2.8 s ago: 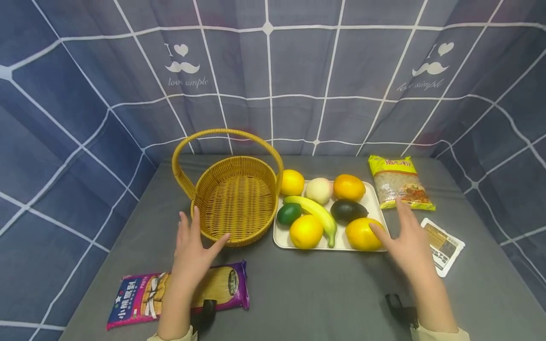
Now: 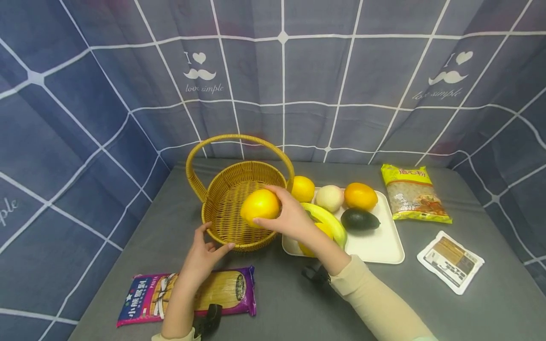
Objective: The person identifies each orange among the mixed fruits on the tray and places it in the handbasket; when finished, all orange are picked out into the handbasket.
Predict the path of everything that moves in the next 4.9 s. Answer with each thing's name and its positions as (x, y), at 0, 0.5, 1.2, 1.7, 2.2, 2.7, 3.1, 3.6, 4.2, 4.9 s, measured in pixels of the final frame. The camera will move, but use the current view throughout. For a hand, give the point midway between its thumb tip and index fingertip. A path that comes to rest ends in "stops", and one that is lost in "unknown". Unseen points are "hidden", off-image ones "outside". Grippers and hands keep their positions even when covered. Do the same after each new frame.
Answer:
yellow-orange orange: (260, 208) (237, 209) (230, 217) stops
right hand: (257, 204) (232, 205) (224, 213) (226, 208) (234, 199) (264, 184) (324, 164) (383, 165) (378, 184) (366, 191)

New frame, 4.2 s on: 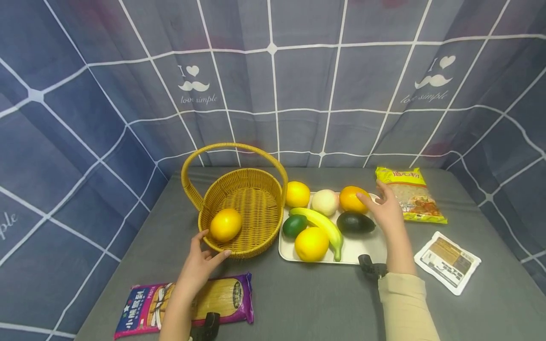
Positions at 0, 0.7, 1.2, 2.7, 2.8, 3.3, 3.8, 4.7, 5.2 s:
darker oval orange: (353, 200) (353, 200) (354, 199) (343, 182) (337, 182) (298, 192) (262, 204) (244, 198) (245, 200)
right hand: (370, 186) (360, 194) (359, 195) (349, 178) (342, 178) (301, 190) (261, 200) (241, 193) (242, 195)

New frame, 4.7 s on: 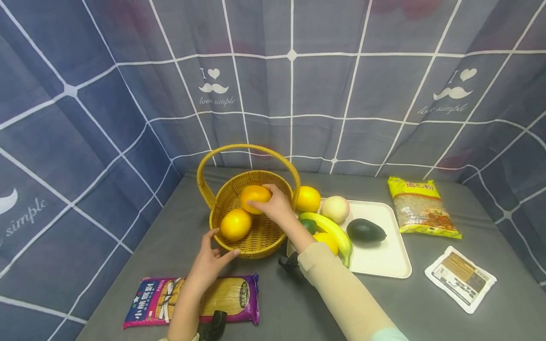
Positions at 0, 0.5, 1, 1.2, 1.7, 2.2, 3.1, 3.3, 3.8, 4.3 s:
right hand: (254, 193) (254, 196) (253, 200) (252, 199) (252, 193) (249, 187) (316, 169) (323, 172) (314, 185) (307, 192)

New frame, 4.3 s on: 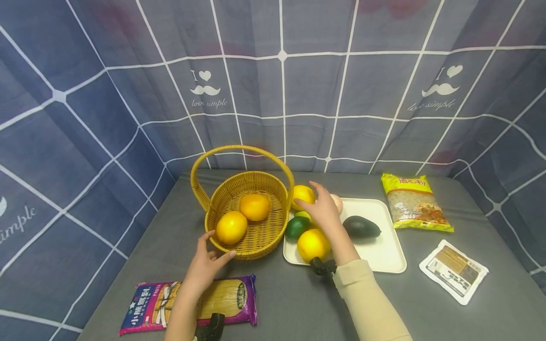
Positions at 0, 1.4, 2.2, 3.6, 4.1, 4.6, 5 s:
yellow orange: (303, 197) (302, 198) (306, 192) (269, 220) (257, 230) (251, 235) (253, 237)
right hand: (302, 191) (301, 196) (307, 191) (268, 221) (255, 231) (249, 235) (249, 239)

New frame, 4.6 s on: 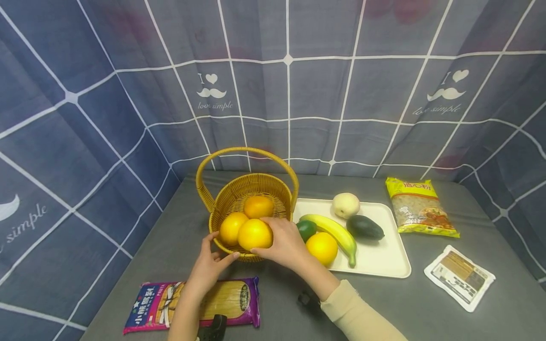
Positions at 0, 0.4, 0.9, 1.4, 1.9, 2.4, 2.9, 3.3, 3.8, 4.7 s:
round yellow orange: (322, 249) (322, 249) (322, 249) (322, 249) (322, 249) (315, 252) (316, 250) (316, 248) (311, 233) (274, 217)
right hand: (253, 237) (253, 240) (257, 235) (293, 218) (315, 233) (316, 245) (316, 246) (318, 244) (313, 232) (273, 212)

